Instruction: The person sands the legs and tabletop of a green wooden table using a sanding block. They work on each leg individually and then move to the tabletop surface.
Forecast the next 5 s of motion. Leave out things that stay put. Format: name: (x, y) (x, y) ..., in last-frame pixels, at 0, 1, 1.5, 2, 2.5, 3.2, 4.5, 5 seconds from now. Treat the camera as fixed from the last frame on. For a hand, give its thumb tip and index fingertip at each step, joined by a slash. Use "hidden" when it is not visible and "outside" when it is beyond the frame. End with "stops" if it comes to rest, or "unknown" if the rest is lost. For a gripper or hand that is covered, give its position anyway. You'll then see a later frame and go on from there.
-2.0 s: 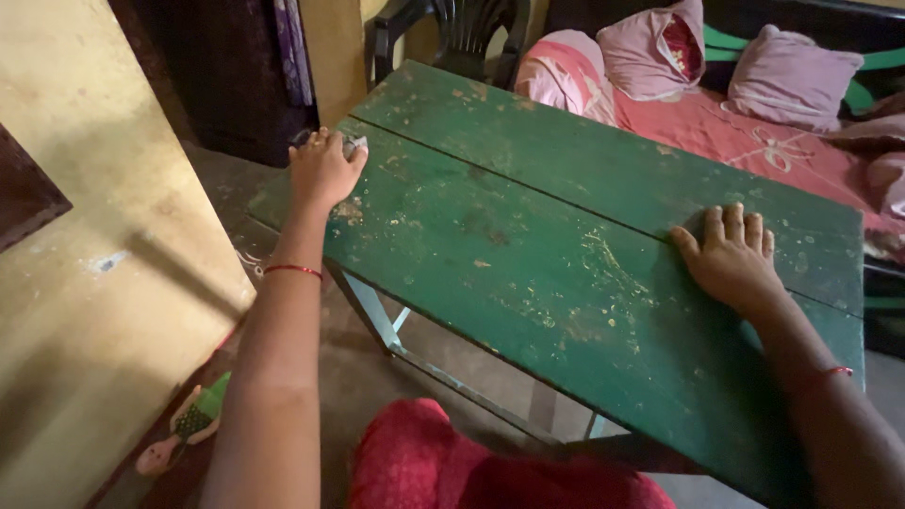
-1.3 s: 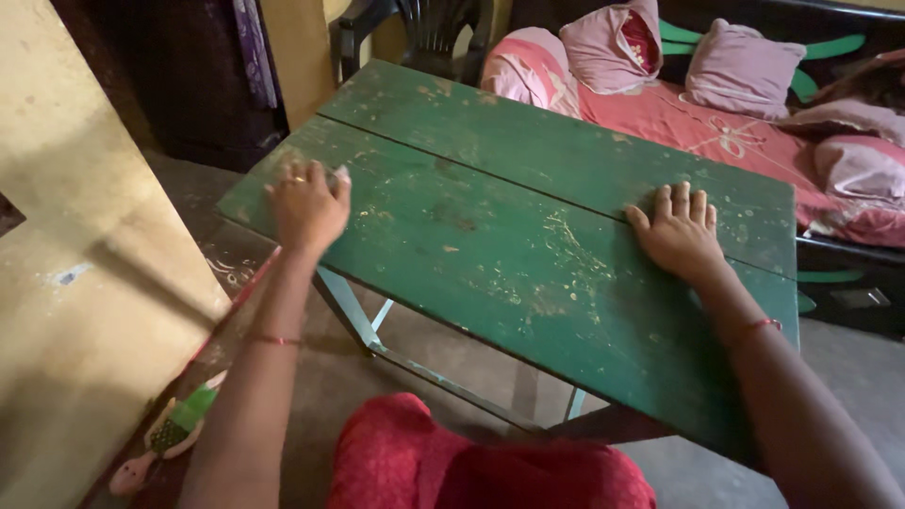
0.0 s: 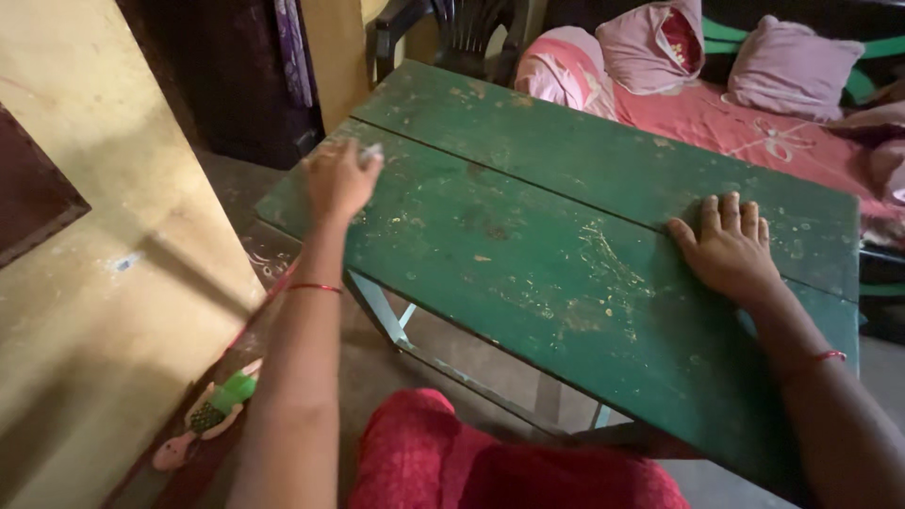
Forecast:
small grey sanding block: (365, 156) (485, 241) (709, 376) (451, 238) (344, 171) (333, 174) (584, 262) (594, 279)
left hand: (377, 156)/(354, 138) (502, 238)/(478, 211) (719, 405)/(720, 341) (466, 251)/(455, 220) (357, 165)/(321, 155) (346, 176)/(310, 162) (573, 204)/(549, 169) (561, 212)/(542, 175)
right hand: (675, 225)/(713, 194) (664, 219)/(704, 191) (687, 246)/(692, 213) (706, 251)/(705, 217) (695, 222)/(725, 191) (677, 219)/(714, 197) (577, 284)/(573, 242) (575, 310)/(577, 253)

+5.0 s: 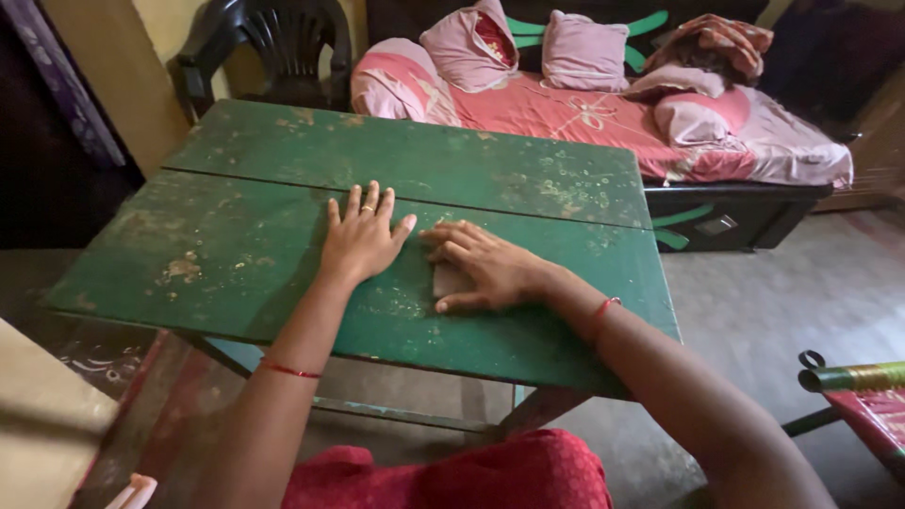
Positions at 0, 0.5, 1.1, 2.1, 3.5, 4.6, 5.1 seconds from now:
small grey sanding block: (452, 277) (586, 179) (493, 236) (615, 150) (602, 284) (514, 287) (528, 293)
left hand: (411, 220)/(385, 188) (411, 220)/(387, 189) (410, 217)/(392, 191) (415, 227)/(393, 191) (427, 236)/(400, 203) (428, 238)/(401, 208) (421, 238)/(398, 211)
right hand: (442, 312)/(431, 257) (567, 183)/(594, 161) (476, 253)/(488, 201) (603, 159)/(615, 135) (594, 292)/(608, 263) (506, 295)/(518, 273) (512, 300)/(526, 276)

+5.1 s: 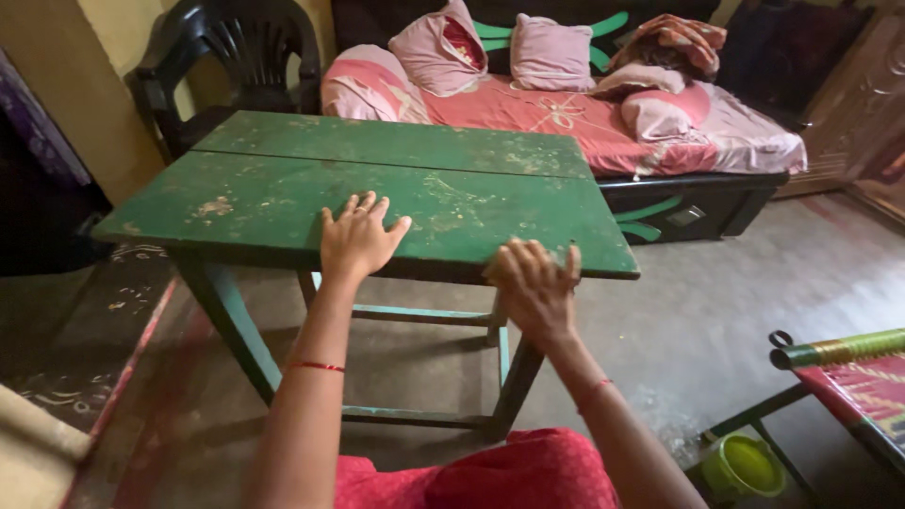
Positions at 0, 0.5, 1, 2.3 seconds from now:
small grey sanding block: (509, 264) (590, 271) (537, 264) hidden
left hand: (405, 221)/(381, 199) (402, 221)/(380, 199) (404, 220)/(382, 201) (491, 272)/(482, 237)
right hand: (495, 274)/(506, 248) (579, 276)/(595, 254) (522, 273)/(535, 248) (520, 214)/(519, 199)

